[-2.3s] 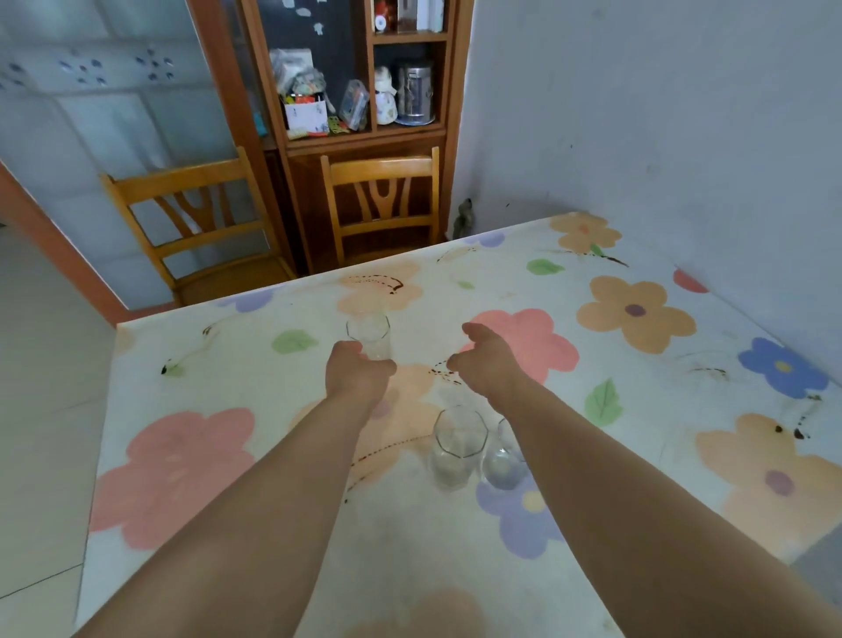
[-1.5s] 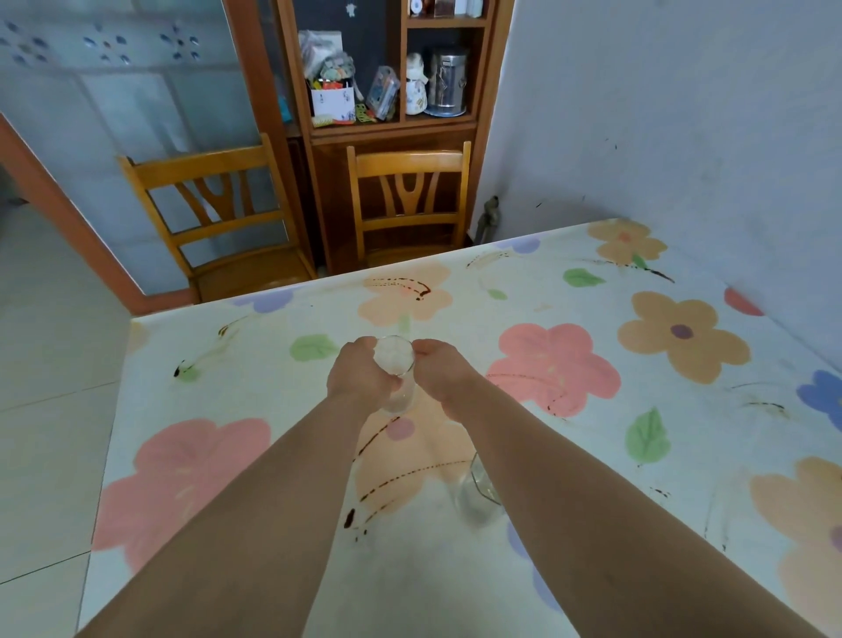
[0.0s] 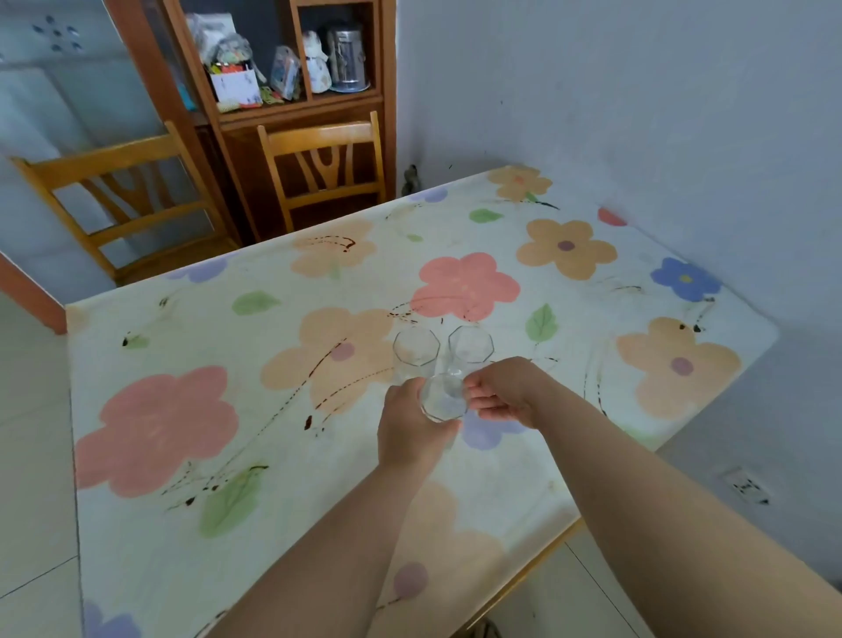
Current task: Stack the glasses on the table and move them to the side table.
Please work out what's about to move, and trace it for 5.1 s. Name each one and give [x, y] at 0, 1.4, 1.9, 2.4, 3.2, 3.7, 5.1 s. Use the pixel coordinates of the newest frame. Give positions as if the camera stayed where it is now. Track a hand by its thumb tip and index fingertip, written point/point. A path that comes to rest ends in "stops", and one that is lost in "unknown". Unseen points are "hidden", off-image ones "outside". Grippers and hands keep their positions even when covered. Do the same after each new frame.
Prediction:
clear faceted glass: [443, 399] [640, 410] outside outside outside outside hidden
clear faceted glass: [468, 355] [677, 410] outside outside outside outside outside
left hand: [461, 419]/[436, 389] [638, 437]/[598, 391] outside outside outside outside outside
right hand: [476, 388]/[466, 391] [670, 418]/[701, 382] outside outside outside outside outside

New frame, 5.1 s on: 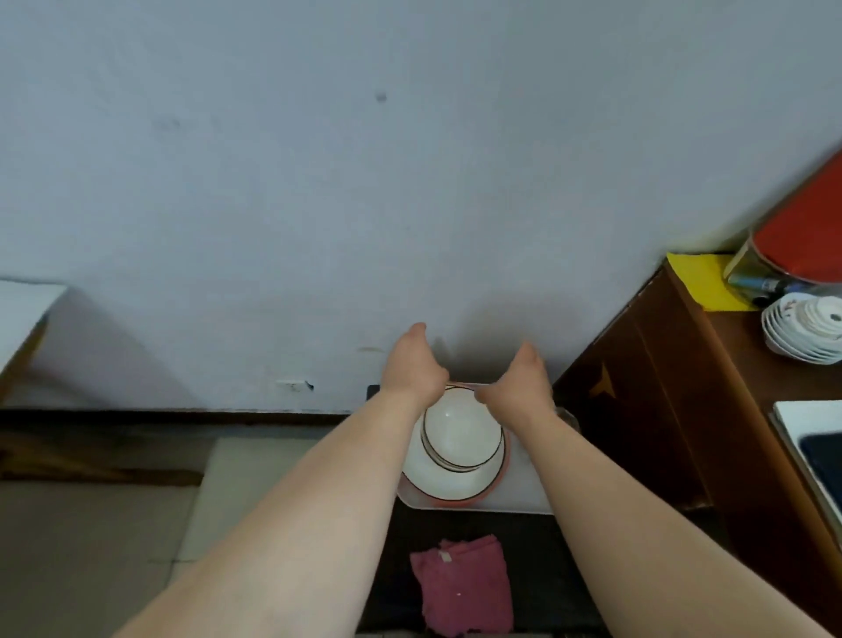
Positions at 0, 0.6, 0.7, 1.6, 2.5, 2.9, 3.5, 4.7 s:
clear faceted glass: outside outside outside outside outside [74, 484] [493, 460] [537, 468]
left hand: [436, 366]/[425, 331] outside outside unknown
right hand: [481, 391]/[512, 358] outside outside outside outside outside [462, 512]/[495, 452] [515, 494]/[546, 460]

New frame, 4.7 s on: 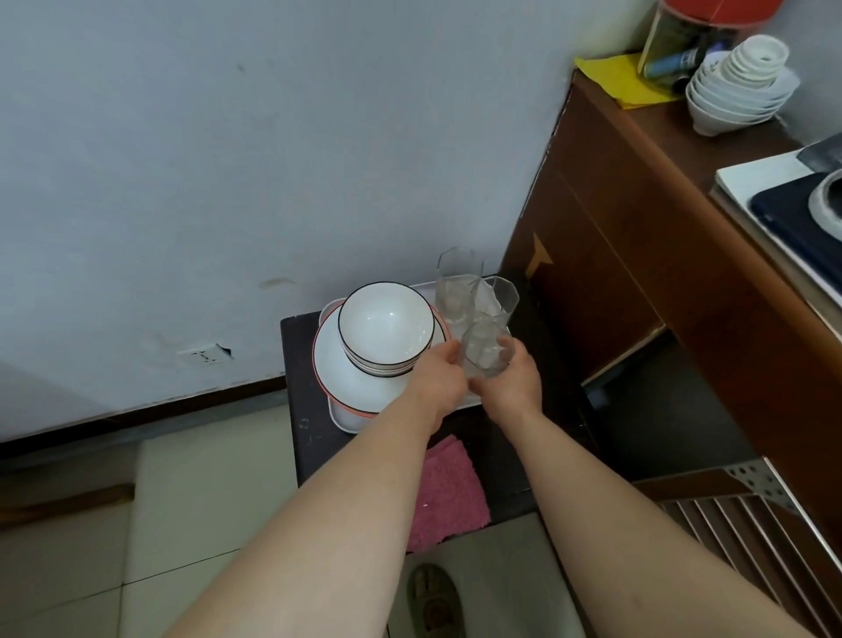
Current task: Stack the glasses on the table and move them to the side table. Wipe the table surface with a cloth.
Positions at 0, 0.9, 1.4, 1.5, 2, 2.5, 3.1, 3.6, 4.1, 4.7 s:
clear faceted glass: [485, 349] [476, 364] [476, 364] [476, 364] [476, 364] hidden hidden hidden hidden hidden
pink cloth: [447, 493] [435, 491] [403, 482] [367, 474] outside outside outside outside outside outside
left hand: [463, 370]/[478, 346] [399, 474]/[377, 479] [355, 469]/[350, 479] [308, 451]/[310, 464] outside unknown
right hand: [467, 380]/[494, 337] [461, 461]/[468, 447] [401, 455]/[399, 463] [367, 453]/[358, 455] outside unknown

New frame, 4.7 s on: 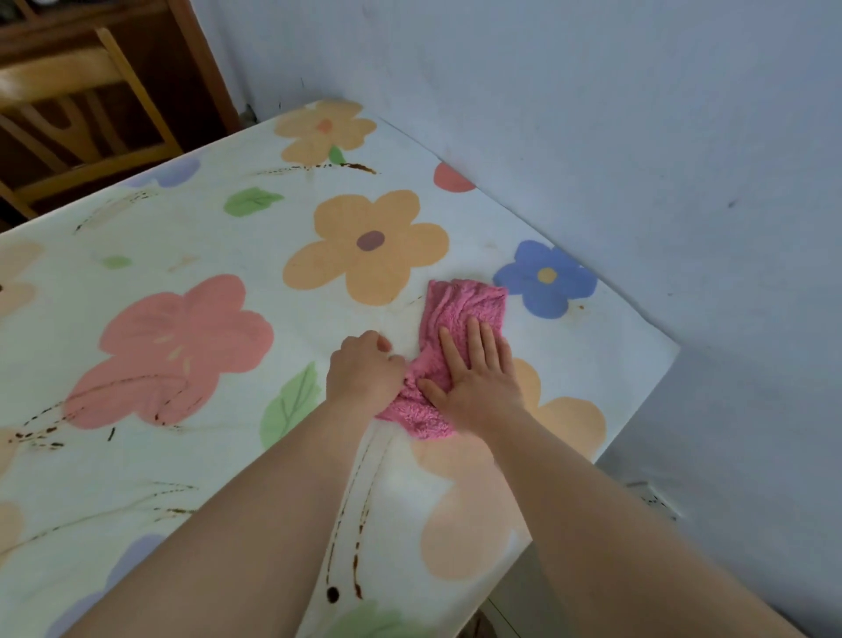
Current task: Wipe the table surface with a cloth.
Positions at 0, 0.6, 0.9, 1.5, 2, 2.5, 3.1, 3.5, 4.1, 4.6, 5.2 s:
pink cloth: [450, 353] [557, 355] [541, 324] [430, 289] [480, 321] [590, 331] [473, 297] [418, 261] [395, 201] [341, 198] [358, 227]
left hand: [392, 357]/[387, 347] [404, 385]/[360, 306] [405, 388]/[369, 293] [402, 386]/[361, 287] [403, 386]/[358, 285] [405, 389]/[359, 287] [394, 370]/[366, 278] [330, 304]/[295, 229] [311, 279]/[275, 207] [309, 277]/[275, 201] [310, 275]/[273, 199]
right hand: [422, 375]/[446, 324] [547, 345]/[596, 315] [527, 305]/[563, 281] [403, 300]/[418, 261] [467, 340]/[488, 285] [568, 333]/[632, 313] [447, 299]/[483, 263] [388, 262]/[426, 228] [367, 198]/[400, 167] [316, 196]/[331, 166] [341, 235]/[369, 194]

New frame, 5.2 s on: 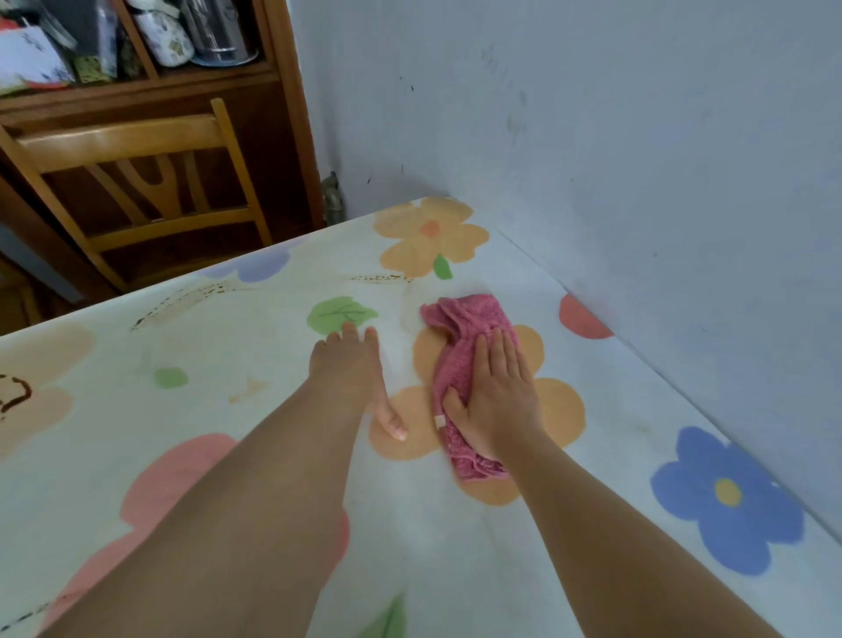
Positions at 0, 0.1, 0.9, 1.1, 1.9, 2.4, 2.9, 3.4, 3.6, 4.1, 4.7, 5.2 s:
pink cloth: [467, 372] [499, 376] [497, 303] [442, 293] [491, 303] [478, 264] [407, 243] [340, 309] [369, 328] [432, 338] [324, 312] [201, 321]
left hand: [404, 439]/[369, 320] [403, 438]/[369, 321] [404, 436]/[372, 317] [404, 434]/[370, 316] [371, 399]/[335, 304] [348, 387]/[303, 287] [346, 383]/[301, 283] [343, 381]/[305, 285] [348, 383]/[289, 297] [209, 463]/[132, 379] [183, 481]/[125, 373] [168, 482]/[133, 374]
right hand: [447, 383]/[485, 330] [476, 385]/[521, 336] [480, 301]/[508, 267] [422, 293]/[438, 258] [485, 298]/[508, 268] [474, 255]/[488, 231] [395, 233]/[401, 210] [330, 310]/[332, 280] [362, 334]/[372, 295] [415, 343]/[455, 308] [296, 311]/[323, 276] [170, 324]/[165, 281]

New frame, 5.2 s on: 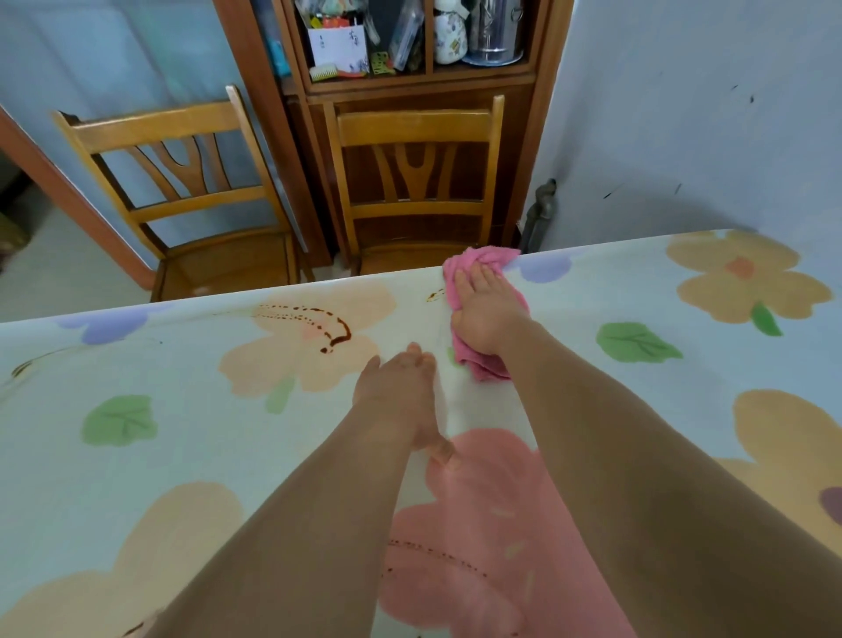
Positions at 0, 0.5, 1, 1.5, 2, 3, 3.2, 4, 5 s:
pink cloth: [482, 309] [462, 339] [645, 394] [487, 459] [761, 520] outside outside outside outside
left hand: [460, 463]/[431, 344] [458, 460]/[429, 346] [458, 459]/[427, 351] [470, 588]/[408, 444] outside/[466, 499] outside outside outside outside
right hand: [458, 305]/[459, 262] [472, 347]/[448, 318] [632, 410]/[646, 358] [474, 487]/[463, 423] [761, 528]/[791, 466] outside outside outside outside

